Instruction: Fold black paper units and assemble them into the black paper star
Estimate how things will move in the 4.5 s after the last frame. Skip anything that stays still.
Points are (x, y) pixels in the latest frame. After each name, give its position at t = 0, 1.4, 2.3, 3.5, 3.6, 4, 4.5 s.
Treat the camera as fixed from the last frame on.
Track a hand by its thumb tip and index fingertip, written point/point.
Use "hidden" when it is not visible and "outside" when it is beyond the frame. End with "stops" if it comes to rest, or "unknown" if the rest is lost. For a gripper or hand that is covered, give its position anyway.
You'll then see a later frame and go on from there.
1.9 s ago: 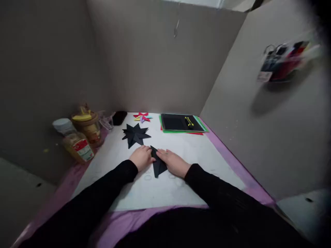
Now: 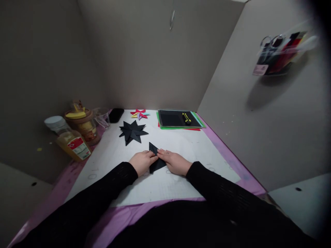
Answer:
left hand: (152, 162)/(158, 158) (150, 159)/(152, 156) (149, 161)/(154, 155) stops
right hand: (166, 161)/(156, 155) (160, 155)/(150, 149) (161, 155)/(150, 151) (157, 151)/(149, 145) stops

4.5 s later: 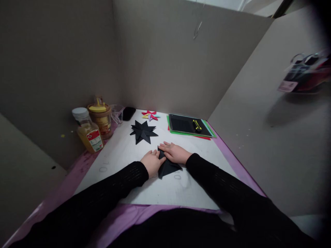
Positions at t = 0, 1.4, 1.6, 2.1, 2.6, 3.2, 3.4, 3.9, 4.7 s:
right hand: (166, 154)/(158, 148) (163, 151)/(157, 147) (164, 152)/(158, 148) (176, 163)/(167, 158) (187, 171)/(181, 170) (174, 164)/(166, 158) stops

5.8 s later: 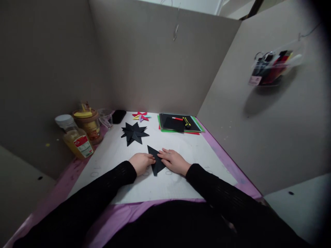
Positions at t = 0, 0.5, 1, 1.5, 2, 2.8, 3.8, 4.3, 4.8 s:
red pen with white tip: (177, 118) (177, 118) (177, 118) (177, 118) (177, 118) (177, 118) (177, 118) (174, 117) (158, 125)
left hand: (149, 164)/(156, 164) (153, 164)/(159, 159) (150, 162)/(154, 157) (150, 160)/(151, 156) (149, 162)/(154, 153) stops
right hand: (163, 160)/(157, 155) (164, 162)/(156, 155) (157, 153)/(151, 147) (157, 156)/(149, 150) (158, 154)/(150, 150) (154, 151)/(147, 147) (178, 130)/(176, 130) (177, 118)/(175, 116) (157, 125)/(156, 126)

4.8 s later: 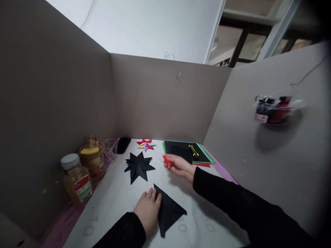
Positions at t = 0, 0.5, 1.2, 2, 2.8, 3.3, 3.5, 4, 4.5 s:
left hand: (158, 215)/(161, 194) (158, 211)/(160, 194) (156, 215)/(161, 194) (159, 204)/(156, 191) (159, 203)/(156, 191) (160, 202)/(156, 193) (159, 202)/(156, 194) (160, 202)/(157, 192) (155, 204)/(159, 199)

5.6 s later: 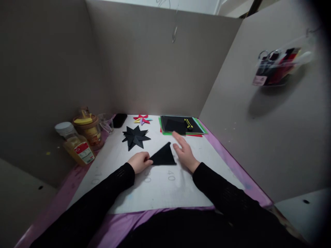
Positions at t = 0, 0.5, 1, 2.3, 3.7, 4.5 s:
folded black paper triangle: (164, 156) (161, 144) (158, 142) (154, 143) (144, 141) (145, 142)
left hand: (152, 160)/(148, 161) (160, 157)/(156, 163) (159, 158)/(156, 164) (160, 159)/(156, 166) (156, 154)/(156, 158) (157, 155)/(154, 160)
right hand: (175, 145)/(172, 137) (158, 153)/(161, 159) (161, 156)/(163, 158) (160, 158)/(163, 160) (157, 162)/(158, 163) (157, 161)/(158, 164)

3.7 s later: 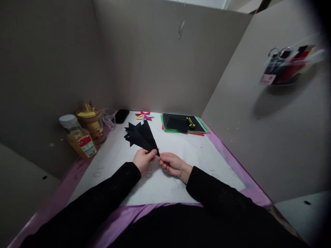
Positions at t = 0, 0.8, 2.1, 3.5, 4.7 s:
folded black paper triangle: (146, 137) (147, 138) (153, 140) (176, 127) (158, 146)
left hand: (158, 150)/(157, 154) (159, 150)/(156, 156) (162, 156)/(156, 162) (167, 162)/(165, 165) (145, 139)/(144, 141)
right hand: (159, 158)/(159, 159) (159, 157)/(160, 160) (160, 152)/(163, 156) (171, 137)/(172, 135) (156, 155)/(155, 152)

